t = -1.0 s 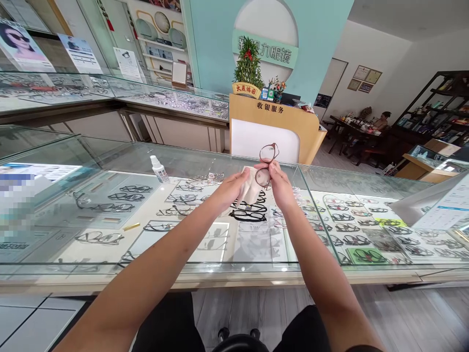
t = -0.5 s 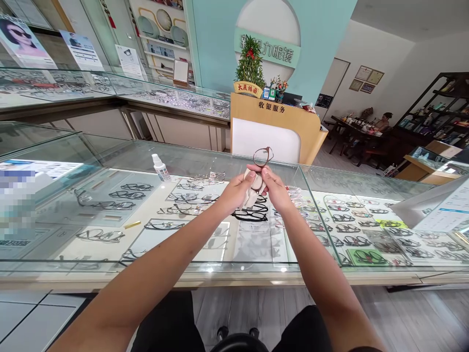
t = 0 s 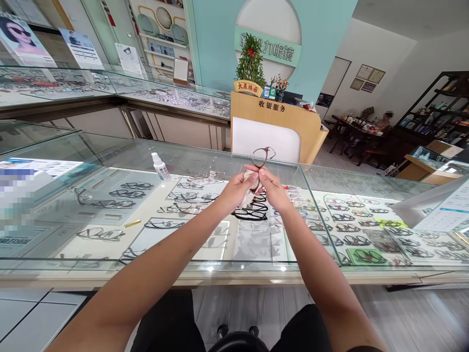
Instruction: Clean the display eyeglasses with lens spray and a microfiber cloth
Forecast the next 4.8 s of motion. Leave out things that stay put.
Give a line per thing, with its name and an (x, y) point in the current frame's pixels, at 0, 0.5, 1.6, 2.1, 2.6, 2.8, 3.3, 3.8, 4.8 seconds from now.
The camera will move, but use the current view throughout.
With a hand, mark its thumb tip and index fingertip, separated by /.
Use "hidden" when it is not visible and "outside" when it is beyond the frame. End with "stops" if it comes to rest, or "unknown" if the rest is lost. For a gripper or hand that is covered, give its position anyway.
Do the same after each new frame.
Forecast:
reddish-brown round eyeglasses: (259, 168) (260, 168) (260, 168) (260, 168) (261, 169) (261, 169) (259, 169) (262, 168) (269, 164)
beige microfiber cloth: (249, 187) (252, 185) (252, 185) (250, 186) (250, 178) (250, 179) (248, 177) (254, 187) (251, 173)
left hand: (262, 172)/(255, 184) (265, 180)/(263, 178) (266, 182)/(261, 182) (259, 172)/(258, 183) (258, 169)/(256, 179) (258, 171)/(256, 181) (261, 172)/(255, 179) (264, 181)/(263, 182) (246, 160)/(256, 168)
right hand: (259, 169)/(243, 172) (263, 167)/(248, 167) (262, 167)/(246, 169) (263, 165)/(246, 167) (261, 167)/(243, 167) (263, 166)/(245, 167) (259, 169)/(243, 172) (264, 164)/(250, 171) (264, 168)/(260, 173)

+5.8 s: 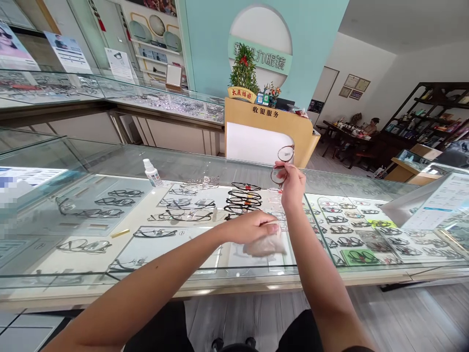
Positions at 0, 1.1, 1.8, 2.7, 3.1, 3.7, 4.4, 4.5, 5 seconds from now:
reddish-brown round eyeglasses: (283, 164) (262, 186) (249, 164) (250, 159) stops
left hand: (281, 229)/(266, 236) (258, 191)/(253, 163) (244, 173)/(226, 152) (243, 171)/(225, 150) (243, 170)/(225, 150) (242, 170)/(225, 150) (241, 168)/(226, 150) stops
right hand: (286, 164)/(276, 168) (265, 183)/(261, 196) (267, 175)/(272, 161) (262, 173)/(272, 159) (262, 173)/(272, 163) (260, 174)/(273, 157) stops

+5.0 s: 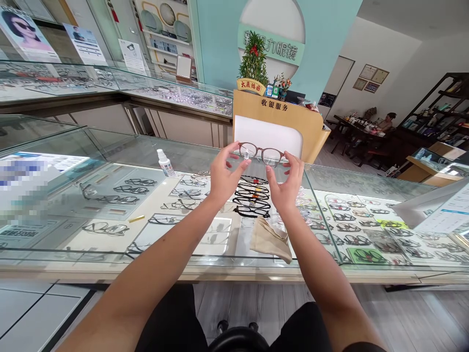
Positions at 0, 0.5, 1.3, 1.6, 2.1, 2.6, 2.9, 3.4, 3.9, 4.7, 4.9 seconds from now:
reddish-brown round eyeglasses: (259, 153) (260, 153) (253, 152) (251, 155) (251, 157) (251, 159) (253, 160) (254, 162) (255, 167) (255, 163) (257, 163)
left hand: (250, 160)/(239, 143) (251, 161)/(239, 145) (250, 161)/(233, 140) (248, 159)/(232, 143) (247, 162)/(233, 144) (248, 162)/(235, 145) (248, 164)/(236, 146) (249, 166)/(238, 148) (253, 172)/(246, 154) (257, 172)/(256, 177) (260, 173)/(260, 174)
right hand: (269, 167)/(283, 152) (271, 166)/(282, 154) (270, 167)/(278, 152) (277, 164)/(273, 157) (276, 161)/(273, 161) (276, 162)/(273, 159) (276, 163)/(272, 158) (275, 164)/(270, 161) (264, 171)/(262, 173) stops

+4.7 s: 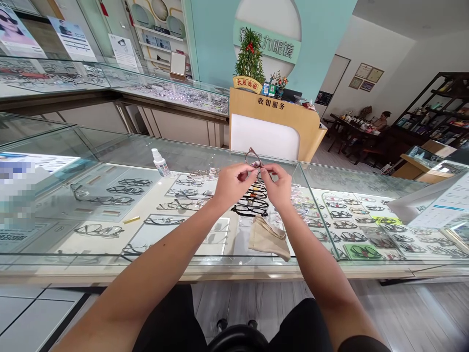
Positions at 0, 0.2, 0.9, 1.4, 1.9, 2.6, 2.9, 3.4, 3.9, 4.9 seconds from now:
reddish-brown round eyeglasses: (254, 162) (256, 162) (200, 182) (208, 185) (205, 190) (203, 187) stops
clear-framed eyeglasses: (200, 173) (200, 173) hidden hidden hidden (210, 176) (219, 168) (258, 167) (258, 165) (250, 163)
left hand: (255, 171)/(255, 176) (258, 172)/(258, 173) (209, 183)/(208, 182) (206, 189)/(206, 184) (203, 191)/(205, 186) (209, 182)/(208, 178) (217, 171)/(217, 170) (257, 172)/(251, 175) (258, 172)/(252, 175) (250, 170)/(242, 173)
right hand: (264, 169)/(261, 172) (261, 171)/(259, 171) (258, 174)/(256, 177) (257, 174)/(256, 180) (257, 175)/(257, 182) (256, 176)/(256, 183) (256, 175)/(256, 182) (254, 174)/(255, 181) (257, 173)/(256, 179) (277, 165)/(274, 165)

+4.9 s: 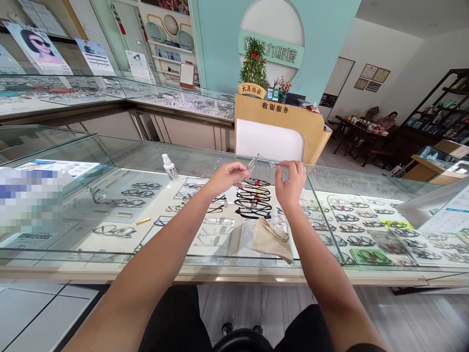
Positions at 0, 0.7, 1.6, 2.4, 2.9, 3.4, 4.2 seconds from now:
clear-framed eyeglasses: (251, 166) (255, 167) (259, 169) (271, 165) (273, 165) (274, 165) (263, 167)
small white spray bottle: (170, 167) (170, 167) (170, 167) (170, 167) (170, 167) (188, 150) (235, 170)
left hand: (252, 173)/(245, 176) (257, 173)/(249, 177) (260, 175)/(254, 179) (194, 157)/(155, 141) (186, 171)/(166, 164) (202, 152)/(192, 147) (237, 150)/(241, 174)
right hand: (279, 168)/(276, 167) (260, 179)/(257, 176) (250, 184)/(249, 179) (258, 176)/(257, 169) (259, 175)/(257, 169) (261, 174)/(259, 170) (259, 175)/(255, 183)

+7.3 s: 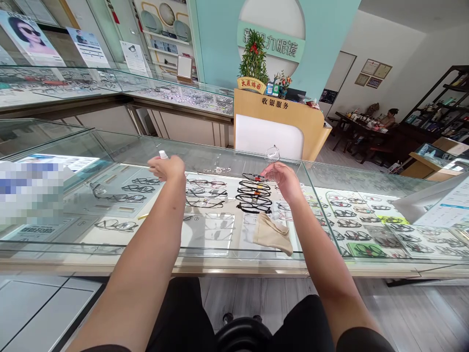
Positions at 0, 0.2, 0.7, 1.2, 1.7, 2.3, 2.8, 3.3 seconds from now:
beige microfiber cloth: (272, 234) (272, 234) (274, 233) (274, 232) (252, 172) (248, 159) stops
clear-framed eyeglasses: (273, 160) (278, 160) (284, 157) (283, 157) (284, 157) (261, 165) (259, 169) (259, 170)
left hand: (183, 147)/(169, 137) (185, 145)/(160, 132) (275, 228)/(275, 219) (277, 218)/(274, 223) (243, 155)/(243, 157) (252, 159)/(245, 152) (257, 164)/(249, 161) (255, 164)/(249, 163)
right hand: (274, 165)/(266, 172) (279, 163)/(271, 169) (284, 160)/(277, 165) (284, 160)/(275, 166) (286, 159)/(278, 166) (261, 171)/(256, 180) (258, 174)/(252, 185) (258, 174)/(254, 185)

